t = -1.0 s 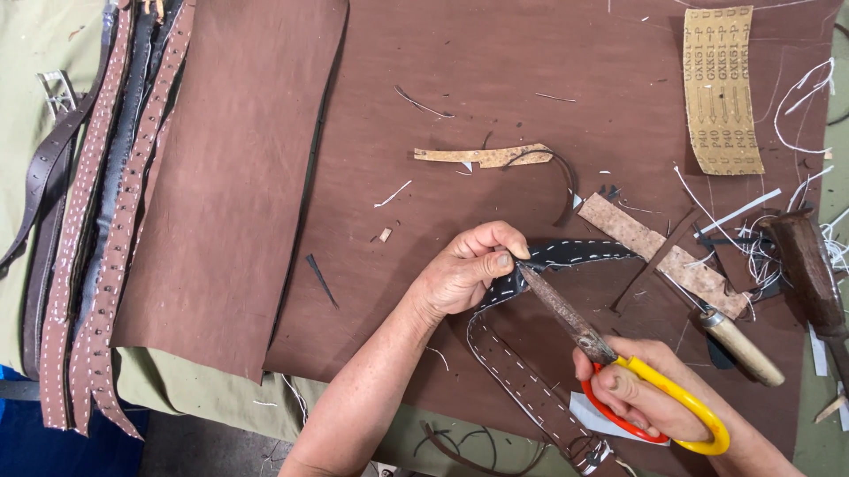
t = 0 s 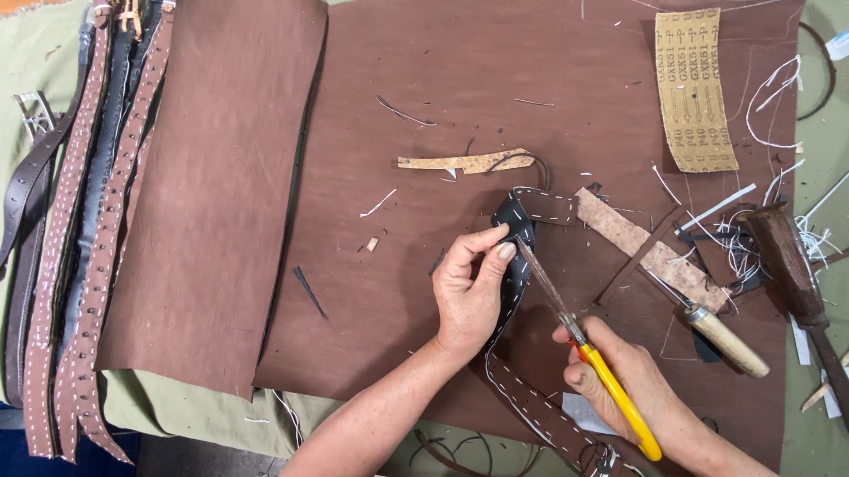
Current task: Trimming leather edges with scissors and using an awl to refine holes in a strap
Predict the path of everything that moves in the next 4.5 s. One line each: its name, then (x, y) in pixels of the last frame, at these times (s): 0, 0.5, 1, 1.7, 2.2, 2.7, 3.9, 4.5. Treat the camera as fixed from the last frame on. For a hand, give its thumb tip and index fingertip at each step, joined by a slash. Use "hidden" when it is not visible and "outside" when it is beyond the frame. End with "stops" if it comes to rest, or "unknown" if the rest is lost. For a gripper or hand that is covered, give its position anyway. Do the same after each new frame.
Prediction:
scissors with red and yellow handles: (576, 331) (577, 338) (575, 337) (601, 321) (622, 285) (629, 282) (588, 330) (591, 325)
black and brown leather strap with white stitching: (505, 302) (507, 307) (508, 311) (502, 311) (504, 308) (532, 317) (498, 314) (497, 310)
left hand: (506, 247)/(503, 232) (513, 250)/(509, 237) (518, 252)/(513, 242) (507, 245)/(503, 229) (511, 248)/(508, 230) (563, 285)/(553, 247) (512, 248)/(507, 217) (510, 249)/(503, 221)
right hand: (567, 367)/(559, 342) (550, 368)/(578, 353) (539, 370)/(575, 346) (580, 340)/(575, 341) (595, 312)/(587, 289) (599, 302)/(594, 274) (642, 332)/(563, 361) (637, 325)/(572, 362)

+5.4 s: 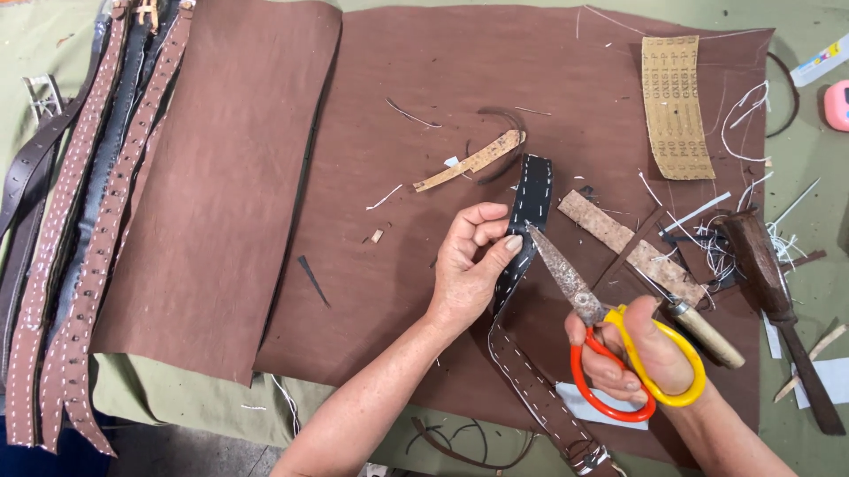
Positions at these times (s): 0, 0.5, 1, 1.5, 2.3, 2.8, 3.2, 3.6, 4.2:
scissors with red and yellow handles: (596, 314) (590, 316) (588, 316) (581, 329) (589, 321) stops
left hand: (515, 241)/(504, 212) (511, 237)/(501, 212) (516, 244)/(506, 214) (510, 234)/(499, 211) (511, 238)/(498, 214) (504, 237)/(500, 216) (506, 239)/(500, 217) (506, 237)/(496, 216) (503, 237)/(485, 215)
right hand: (649, 303)/(580, 346) (660, 314)/(566, 350) (648, 306)/(570, 352) (619, 328)/(570, 361) (638, 338)/(563, 340) (594, 341)/(574, 347) (591, 346)/(575, 348) (622, 331)/(567, 350) (613, 334)/(565, 347)

